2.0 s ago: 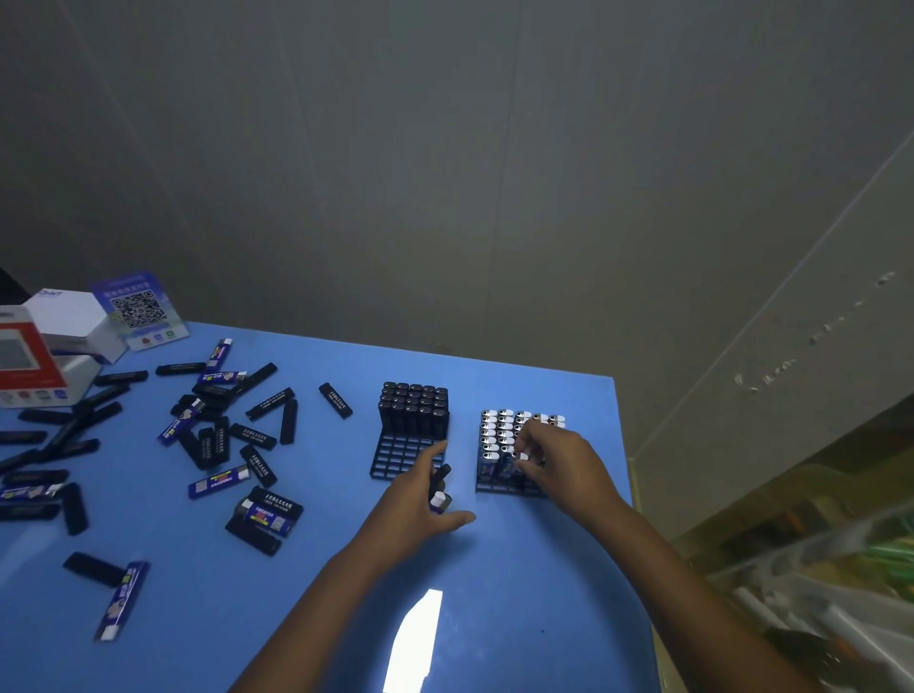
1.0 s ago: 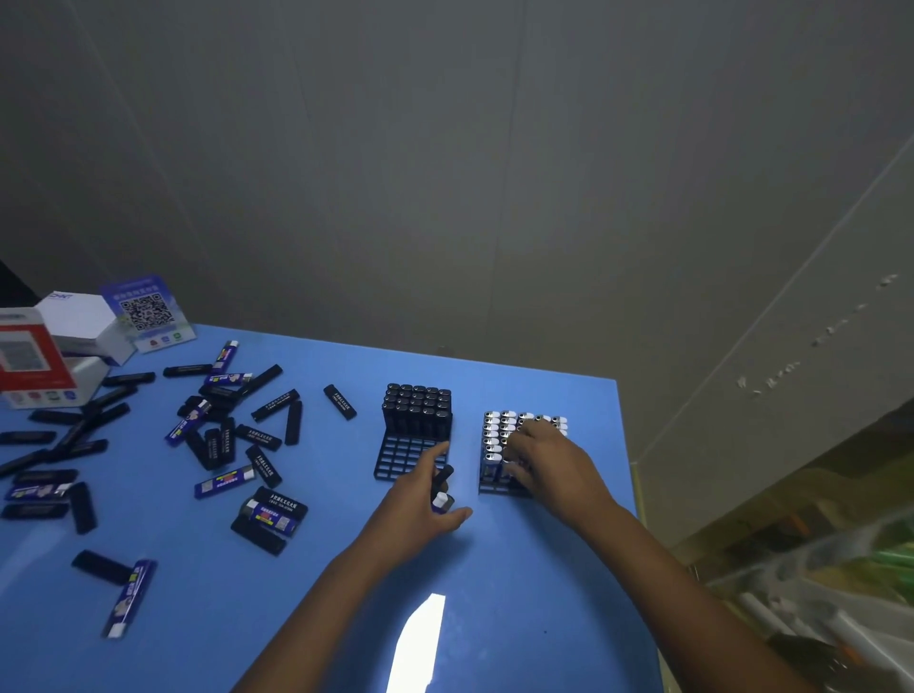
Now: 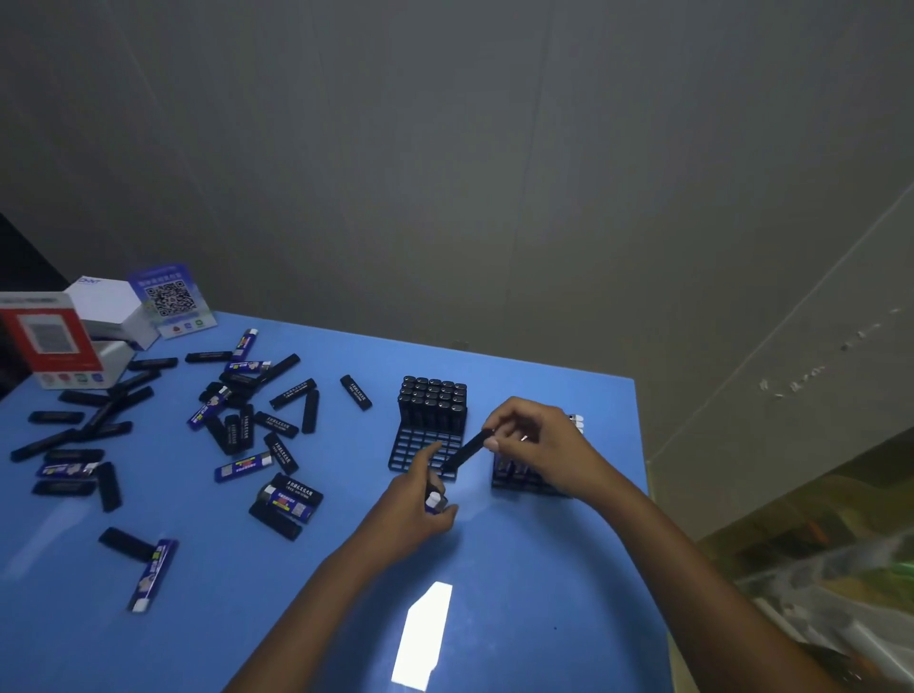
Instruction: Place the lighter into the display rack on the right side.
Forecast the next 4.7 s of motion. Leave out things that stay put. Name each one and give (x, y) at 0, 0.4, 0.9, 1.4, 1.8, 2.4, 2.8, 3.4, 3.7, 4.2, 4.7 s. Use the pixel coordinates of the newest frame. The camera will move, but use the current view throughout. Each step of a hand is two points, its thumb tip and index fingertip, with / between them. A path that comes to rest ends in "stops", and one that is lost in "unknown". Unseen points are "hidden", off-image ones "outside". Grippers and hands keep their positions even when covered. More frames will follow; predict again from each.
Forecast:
black lighter: (470, 449) (450, 447) (405, 387) (397, 385) (402, 407) (397, 402) (397, 403) (393, 404) hidden hidden hidden
blue lighter with white cap: (434, 500) (391, 494) (338, 456) (323, 442) (335, 436) (335, 440) (332, 441) (329, 437) (342, 435) (351, 442) (449, 445)
left hand: (458, 504)/(439, 438) (414, 496)/(397, 433) (361, 458)/(354, 398) (343, 445)/(345, 390) (353, 440)/(354, 389) (353, 442)/(354, 391) (352, 444)/(351, 392) (351, 439)/(351, 388) (364, 441)/(364, 385) (374, 458)/(382, 394) (430, 478)/(423, 411)
right hand: (487, 440)/(488, 432) (452, 442)/(456, 432) (417, 408)/(417, 395) (393, 410)/(392, 354) (402, 413)/(409, 401) (406, 415)/(402, 398) (415, 419)/(405, 404) (402, 415)/(396, 400) (356, 425)/(358, 419) (350, 441)/(350, 426) (466, 422)/(464, 426)

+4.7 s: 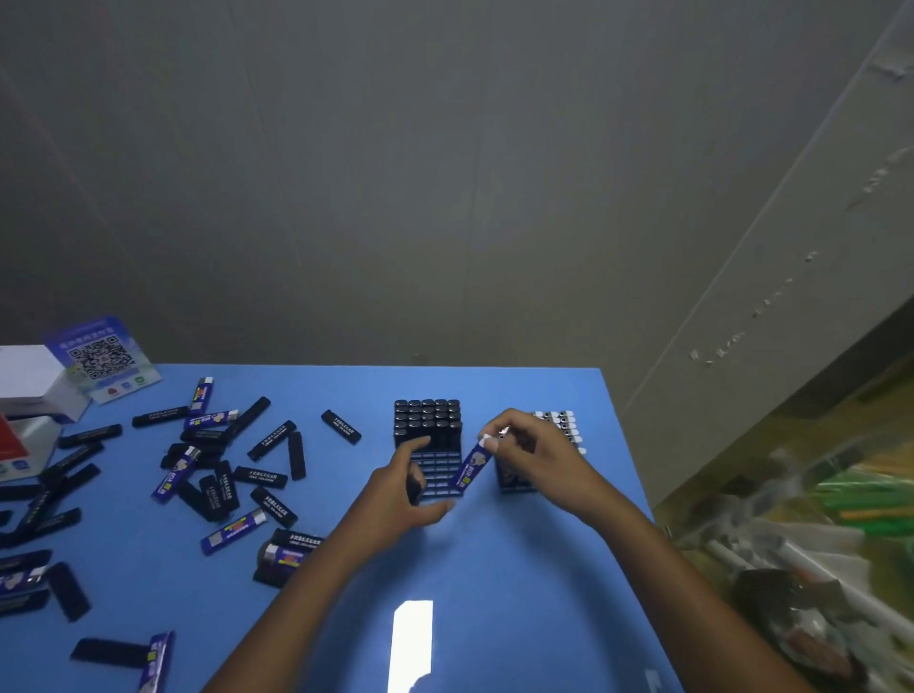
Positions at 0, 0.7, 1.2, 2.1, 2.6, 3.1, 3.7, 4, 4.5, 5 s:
blue lighter with white cap: (473, 464) (579, 470) (558, 461) (549, 463) (548, 466) hidden hidden hidden hidden hidden
black lighter: (413, 489) (504, 512) (499, 498) (489, 503) (487, 506) (478, 525) (428, 485) (422, 439) (400, 433) (416, 435)
black lighter: hidden hidden hidden hidden hidden hidden (380, 510) (341, 502) (318, 491) (333, 474)
left hand: (453, 500)/(429, 434) (544, 510)/(507, 449) (541, 499)/(499, 442) (525, 500)/(491, 446) (523, 503)/(488, 447) (520, 528)/(473, 460) (428, 513)/(384, 453) (381, 502)/(350, 448) (355, 490)/(334, 438) (367, 473)/(350, 425)
right hand: (485, 438)/(483, 443) (590, 467)/(591, 457) (571, 458)/(570, 449) (566, 459)/(569, 460) (551, 464)/(549, 462) (491, 522)/(490, 508) (456, 462)/(440, 460) (440, 464)/(443, 441) (402, 461)/(395, 409) (423, 445)/(418, 430)

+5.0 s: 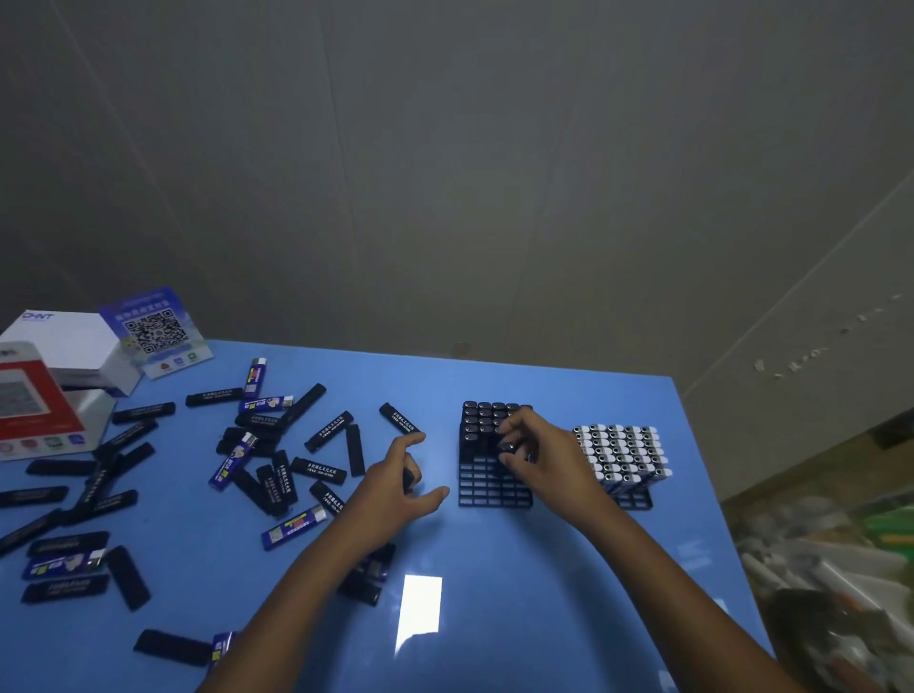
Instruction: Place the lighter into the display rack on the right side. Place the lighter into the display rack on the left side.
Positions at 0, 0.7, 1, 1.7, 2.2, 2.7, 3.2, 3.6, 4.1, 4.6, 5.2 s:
black lighter: (500, 446) (489, 437) (484, 436) hidden hidden hidden hidden hidden hidden hidden hidden
black lighter: (407, 480) (405, 481) (401, 482) (433, 484) (452, 492) (506, 441) (507, 431) (510, 444) (514, 443) (504, 445) hidden
left hand: (445, 482)/(423, 427) (443, 483)/(419, 427) (440, 486)/(415, 429) (481, 514)/(437, 422) (485, 528)/(441, 433) (438, 483)/(396, 399) (446, 478)/(409, 401) (450, 477)/(414, 399) (444, 479)/(404, 405) (439, 479)/(397, 407) (406, 511)/(355, 430)
right hand: (505, 456)/(504, 441) (507, 453)/(490, 431) (505, 446)/(488, 436) (445, 473)/(444, 462) (474, 475)/(458, 461) (509, 479)/(508, 407) (505, 446)/(511, 428) (512, 452)/(513, 442) (523, 453)/(510, 437) (512, 452)/(506, 445) (482, 488)/(489, 439)

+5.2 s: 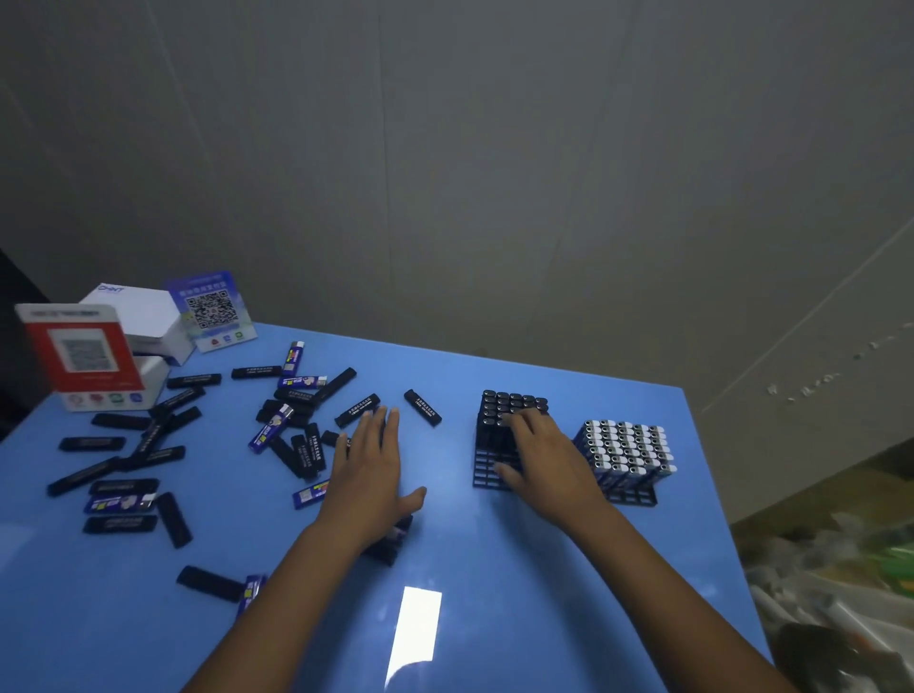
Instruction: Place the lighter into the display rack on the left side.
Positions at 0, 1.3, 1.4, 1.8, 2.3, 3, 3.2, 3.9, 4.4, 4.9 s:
black lighter with white lettering: (355, 468) (355, 468) (355, 468) (355, 468) (397, 461) (407, 486) (414, 492) (405, 456) (467, 459) (523, 486)
blue printed lighter with white cap: (380, 526) (380, 526) (380, 526) (380, 526) (380, 526) (398, 516) (399, 517) (393, 491) (462, 500) (531, 531)
blue printed lighter with white cap: (313, 493) (313, 493) (313, 493) (329, 485) (395, 477) (406, 501) (404, 495) (397, 474) (458, 475) (517, 505)
left hand: (428, 476)/(388, 400) (302, 640)/(257, 533) (301, 610)/(267, 506) (327, 566)/(319, 476) (371, 545)/(391, 453) (381, 527)/(400, 457) (372, 518)/(394, 473) (384, 496)/(403, 442) (474, 513)/(470, 432) (538, 539)/(524, 450)
right hand: (498, 462)/(506, 420) (390, 599)/(422, 505) (378, 576)/(413, 491) (387, 533)/(423, 470) (427, 469)/(450, 417) (453, 455)/(466, 409) (462, 464)/(474, 420) (487, 491)/(508, 445) (508, 469)/(522, 431) (550, 475)/(546, 472)

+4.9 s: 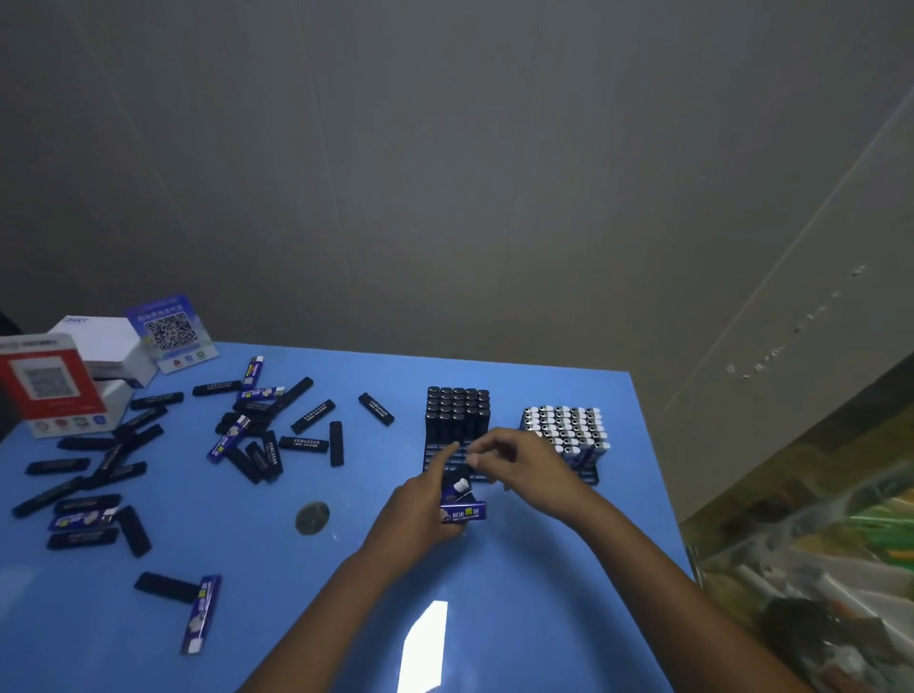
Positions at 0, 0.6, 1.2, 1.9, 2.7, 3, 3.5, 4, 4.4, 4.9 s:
black lighter with white lettering: (458, 472) (470, 440) (475, 413) (481, 418) (475, 416) (474, 416) hidden hidden hidden hidden
blue printed lighter with white cap: (461, 512) (429, 490) (419, 464) (415, 456) (412, 458) (412, 459) (423, 457) (457, 464) (511, 447) (618, 450)
blue printed lighter with white cap: (456, 490) (420, 468) (409, 441) (403, 433) (402, 435) (402, 436) (413, 435) (448, 441) (465, 450) (534, 480)
black lighter with white lettering: hidden hidden hidden hidden hidden hidden hidden hidden (466, 472) (536, 500)
left hand: (468, 518)/(454, 436) (433, 500)/(423, 424) (418, 472)/(415, 403) (418, 465)/(410, 400) (416, 464)/(407, 403) (416, 465)/(407, 404) (425, 463)/(420, 402) (458, 471)/(455, 409) (478, 477)/(470, 417) (550, 504)/(529, 441)
right hand: (469, 455)/(468, 453) (491, 442)/(499, 440) (480, 431)/(466, 384) (480, 425)/(478, 414) (484, 422)/(467, 404) (480, 424)/(464, 406) (464, 425)/(463, 416) (467, 463)/(470, 448) (533, 444)/(526, 441) (626, 469)/(618, 423)

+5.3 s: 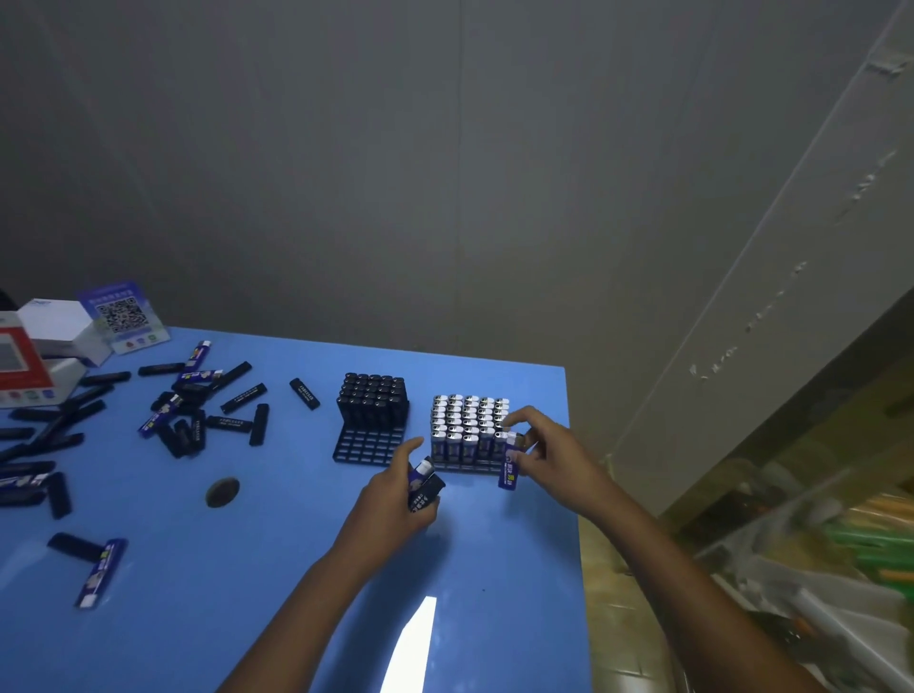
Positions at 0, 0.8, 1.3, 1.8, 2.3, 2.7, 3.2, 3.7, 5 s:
blue printed lighter with white cap: (510, 462) (494, 432) (483, 435) (482, 440) hidden hidden hidden hidden hidden
blue printed lighter with white cap: (420, 473) (421, 450) (413, 447) (417, 452) (423, 457) (445, 464) (448, 456) (485, 439) (501, 440)
black lighter with white lettering: (426, 493) (425, 467) (418, 465) (422, 471) (429, 475) (447, 486) (444, 486) (428, 480) (432, 467)
black lighter: hidden hidden hidden hidden hidden (440, 449) (436, 451) (424, 464) (431, 453)
left hand: (437, 496)/(421, 434) (438, 470)/(423, 416) (430, 465)/(414, 415) (435, 473)/(420, 420) (441, 479)/(427, 421) (460, 489)/(454, 430) (458, 490)/(448, 429) (439, 484)/(428, 425) (445, 469)/(437, 415)
right hand: (513, 453)/(507, 434) (510, 441)/(495, 428) (496, 441)/(484, 428) (496, 445)/(488, 437) (467, 441)/(470, 435) (452, 463)/(452, 451) (461, 442)/(463, 437) (494, 424)/(497, 424) (514, 440)/(514, 440)

